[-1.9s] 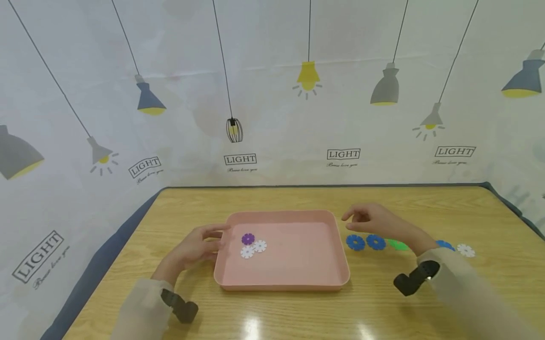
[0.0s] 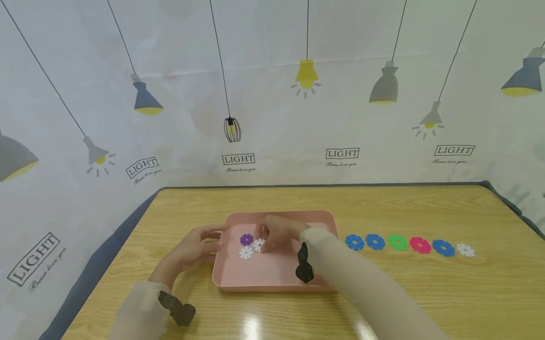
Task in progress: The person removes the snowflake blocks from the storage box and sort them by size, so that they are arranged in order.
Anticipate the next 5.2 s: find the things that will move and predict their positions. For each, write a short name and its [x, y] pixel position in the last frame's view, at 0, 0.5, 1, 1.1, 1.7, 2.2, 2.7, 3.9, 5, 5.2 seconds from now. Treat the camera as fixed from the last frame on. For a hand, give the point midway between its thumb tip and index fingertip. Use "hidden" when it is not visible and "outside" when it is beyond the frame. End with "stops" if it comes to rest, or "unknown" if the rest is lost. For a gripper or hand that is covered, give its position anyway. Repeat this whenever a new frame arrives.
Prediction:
small white snowflake block: [259, 246] [266, 242] [297, 224] [307, 221] [390, 220] [461, 231] [484, 246] [486, 251] stops
right hand: [261, 241] [266, 235] [298, 218] [307, 216] [385, 216] [450, 225] [475, 237] [457, 229] [303, 218] [283, 228]

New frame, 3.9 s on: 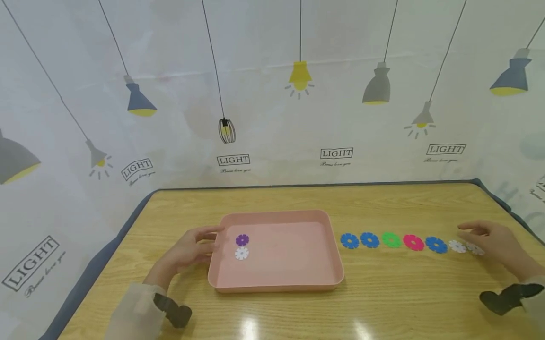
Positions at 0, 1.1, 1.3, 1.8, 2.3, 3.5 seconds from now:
small purple snowflake block: [242, 240] [242, 240] [242, 240] [242, 240] hidden [254, 242]
right hand: [448, 227] [298, 218] [278, 228] [254, 232] unknown

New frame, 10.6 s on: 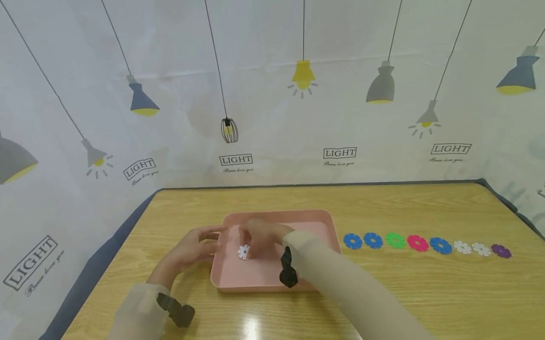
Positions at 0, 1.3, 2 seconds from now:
small white snowflake block: [244, 251] [310, 221] [436, 225]
right hand: [248, 247] [310, 217] [425, 218]

